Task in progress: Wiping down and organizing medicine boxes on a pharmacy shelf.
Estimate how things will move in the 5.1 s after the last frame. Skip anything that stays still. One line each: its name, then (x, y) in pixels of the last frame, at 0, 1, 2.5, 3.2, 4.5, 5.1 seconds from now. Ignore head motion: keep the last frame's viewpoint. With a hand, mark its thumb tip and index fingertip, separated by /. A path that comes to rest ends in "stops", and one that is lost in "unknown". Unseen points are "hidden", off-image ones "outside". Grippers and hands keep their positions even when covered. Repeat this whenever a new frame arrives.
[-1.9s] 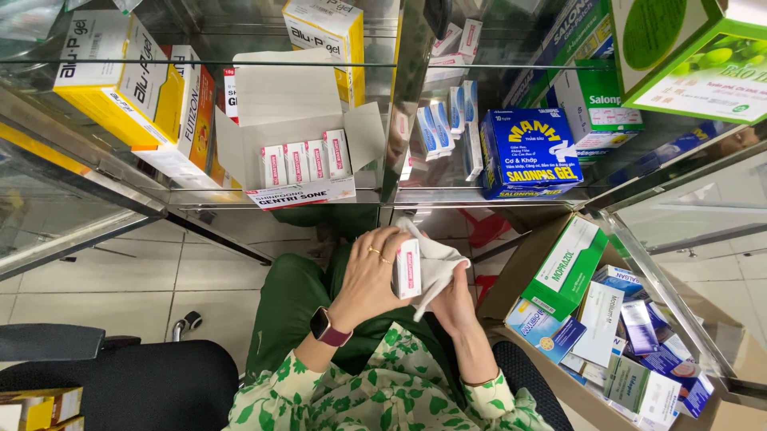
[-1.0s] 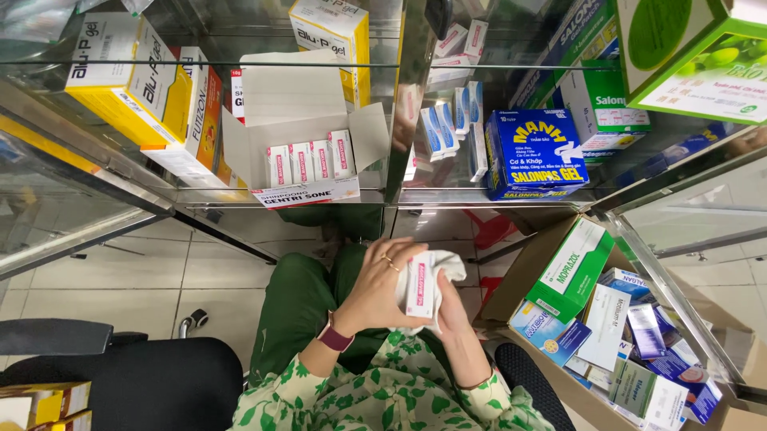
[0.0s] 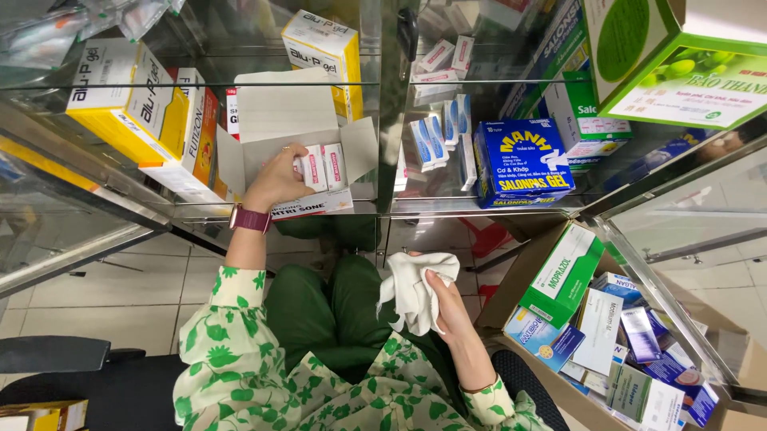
white wiping cloth: (416, 287) (428, 296) (424, 283) (444, 269) (426, 276) (420, 274)
small white and pink medicine box: (401, 171) (408, 164) (415, 270) (425, 282) (286, 159) (290, 163)
left hand: (313, 194)/(304, 157) (427, 205)/(425, 181) (407, 311)/(406, 249) (425, 320)/(402, 254) (292, 183)/(272, 160) (314, 175)/(287, 155)
right hand: (428, 271)/(411, 256) (443, 273)/(425, 265) (407, 295)/(405, 252) (440, 280)/(428, 246) (461, 254)/(435, 241) (447, 256)/(426, 239)

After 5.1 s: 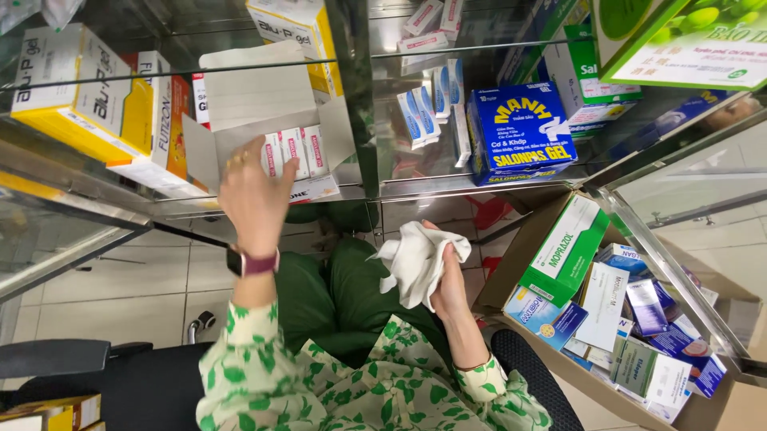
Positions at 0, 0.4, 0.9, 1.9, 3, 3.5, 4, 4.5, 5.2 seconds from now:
white wiping cloth: (419, 261) (383, 274) (353, 280) (342, 284) (374, 278) (356, 289) (308, 278) (302, 283) (301, 285)
small white and pink medicine box: (272, 156) (287, 169) stops
small white and pink medicine box: (452, 13) (452, 13) hidden hidden (394, 269) (357, 267) (323, 265) (288, 159) (276, 173)
left hand: (299, 166)/(269, 147) (380, 285)/(383, 250) (341, 279)/(345, 266) (332, 279)/(330, 271) (340, 296)/(368, 268) (365, 300)/(338, 254) (295, 274)/(291, 261) (280, 280)/(279, 266) (274, 286)/(276, 267)
right hand: (447, 242)/(424, 225) (384, 290)/(379, 263) (473, 40)/(480, 26) (450, 78)/(449, 50) (399, 240)/(395, 225) (356, 262)/(348, 246) (348, 283)/(343, 252) (306, 147)/(306, 117) (274, 167)/(268, 156)

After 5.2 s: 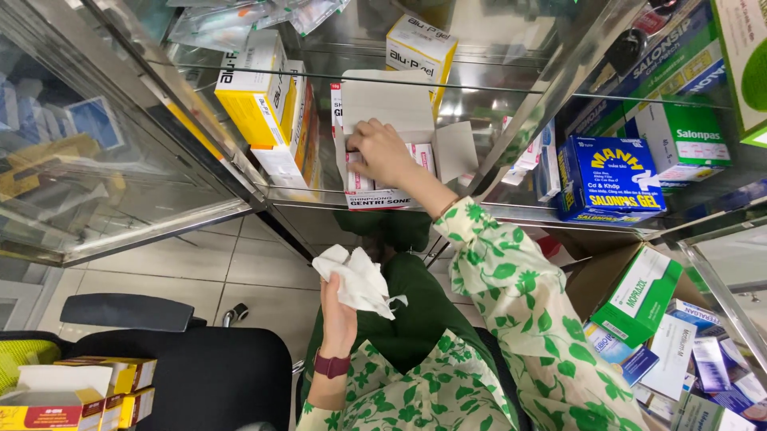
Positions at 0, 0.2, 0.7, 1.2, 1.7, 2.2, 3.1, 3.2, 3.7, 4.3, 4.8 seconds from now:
white wiping cloth: (357, 280) (359, 279) (351, 278) (365, 281) (395, 285) (401, 285) (406, 281) (402, 276) (385, 295) (374, 287) (371, 290)
small white and pink medicine box: hidden hidden hidden hidden hidden hidden (402, 244) (404, 245) (404, 288) (409, 163) (414, 155)
left hand: (335, 276)/(335, 259) (340, 278)/(341, 259) (364, 289)/(344, 260) (364, 280)/(362, 259) (375, 278)/(387, 266) (383, 279)/(394, 265) (419, 280)/(380, 236) (415, 280)/(383, 240) (376, 263)/(371, 254) (355, 262)/(356, 255) (353, 265)/(353, 257)
right hand: (354, 166)/(351, 154) (352, 193)/(348, 161) (365, 175)/(345, 164) (518, 175)/(515, 173) (512, 165)/(520, 145) (516, 171)/(529, 143) (426, 289)/(437, 264) (422, 289)/(430, 265) (413, 317)/(405, 250) (412, 197)/(404, 131) (423, 188)/(402, 176)

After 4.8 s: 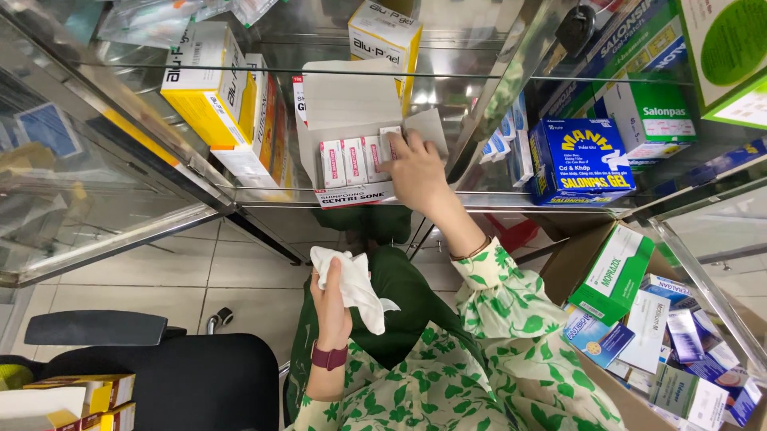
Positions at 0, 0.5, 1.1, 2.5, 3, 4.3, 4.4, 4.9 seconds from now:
white wiping cloth: (355, 285) (345, 278) (363, 277) (375, 311) (372, 312) (358, 298) (354, 286) (372, 283)
small white and pink medicine box: (391, 145) (401, 151) (401, 151) (390, 138) (374, 133) (401, 150) stops
small white and pink medicine box: hidden hidden hidden (388, 287) (383, 287) (354, 266) (347, 256) (359, 248)
left hand: (334, 261)/(335, 253) (347, 272)/(328, 249) (338, 268)/(350, 255) (381, 292)/(385, 271) (379, 290)/(380, 268) (349, 270)/(348, 251) (344, 266)/(334, 246) (350, 274)/(326, 240)
right hand: (402, 178)/(380, 167) (468, 245)/(448, 242) (466, 130)/(501, 106) (378, 163)/(383, 140) (387, 154)/(397, 112) (383, 184)/(369, 173) (390, 231)/(379, 222) (373, 269)/(370, 239)

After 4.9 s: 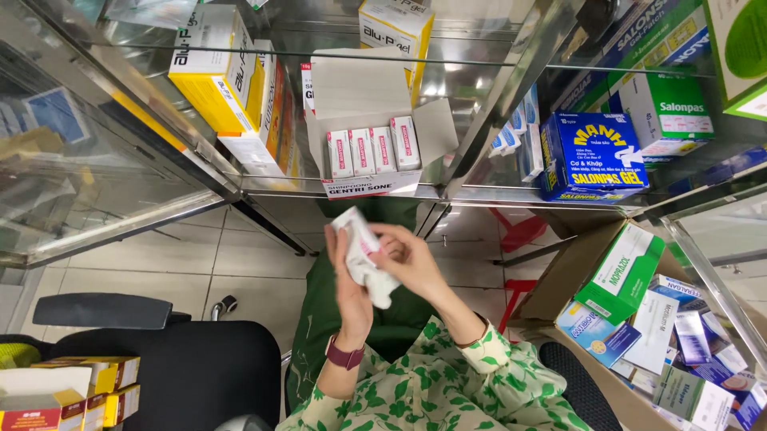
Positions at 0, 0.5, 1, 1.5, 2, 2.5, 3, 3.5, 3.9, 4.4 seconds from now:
white wiping cloth: (372, 274) (353, 271) (372, 285) (360, 280) (352, 284) (353, 278) (373, 273) (390, 278) (369, 269) (379, 270)
small white and pink medicine box: (358, 238) (354, 243) (365, 250) (362, 235) (363, 128) (380, 139) stops
slim blue and white medicine box: (531, 153) (531, 153) (531, 153) (531, 153) (531, 153) (531, 153) (531, 153) (531, 153) (530, 147) (525, 185)
left hand: (349, 265)/(325, 230) (323, 251)/(326, 243) (366, 270)/(334, 231) (370, 268)/(342, 252) (356, 264)/(316, 244) (349, 258)/(329, 244) (343, 271)/(351, 240) (373, 261)/(376, 237) (384, 263)/(378, 241) (362, 270)/(376, 254)
right hand: (373, 260)/(370, 230) (380, 271)/(366, 247) (393, 253)/(381, 238) (356, 253)/(363, 199) (357, 145)/(365, 100) (360, 200)/(366, 170) (396, 256)/(396, 244) (429, 230)/(432, 222) (519, 166)/(541, 164) (540, 208)/(543, 208)

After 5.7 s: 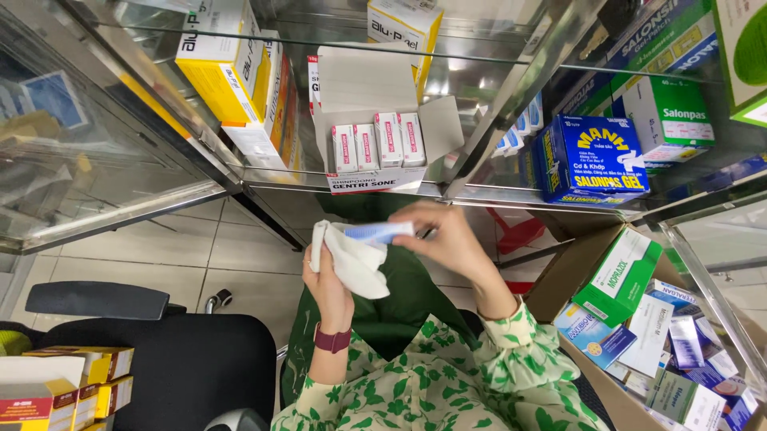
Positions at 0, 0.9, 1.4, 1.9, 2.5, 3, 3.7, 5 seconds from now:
white wiping cloth: (352, 259) (349, 262) (350, 263) (348, 263) (334, 254) (351, 254) (361, 258) (405, 283)
slim blue and white medicine box: (379, 231) (363, 157) (357, 127) (349, 136) (367, 144) stops
slim blue and white medicine box: hidden hidden hidden hidden hidden (514, 135) (512, 135) (394, 260)
left hand: (322, 247)/(325, 236) (320, 247)/(322, 243) (321, 249)/(323, 244) (319, 251)/(318, 241) (309, 255)/(320, 235) (326, 258)/(345, 241) (334, 259)/(351, 241) (400, 286)/(387, 251)
right hand: (396, 242)/(393, 220) (348, 157)/(367, 129) (353, 147)/(372, 131) (350, 145)/(346, 126) (505, 176)/(501, 179) (487, 147)/(509, 136) (488, 147)/(511, 139) (426, 247)/(420, 235)

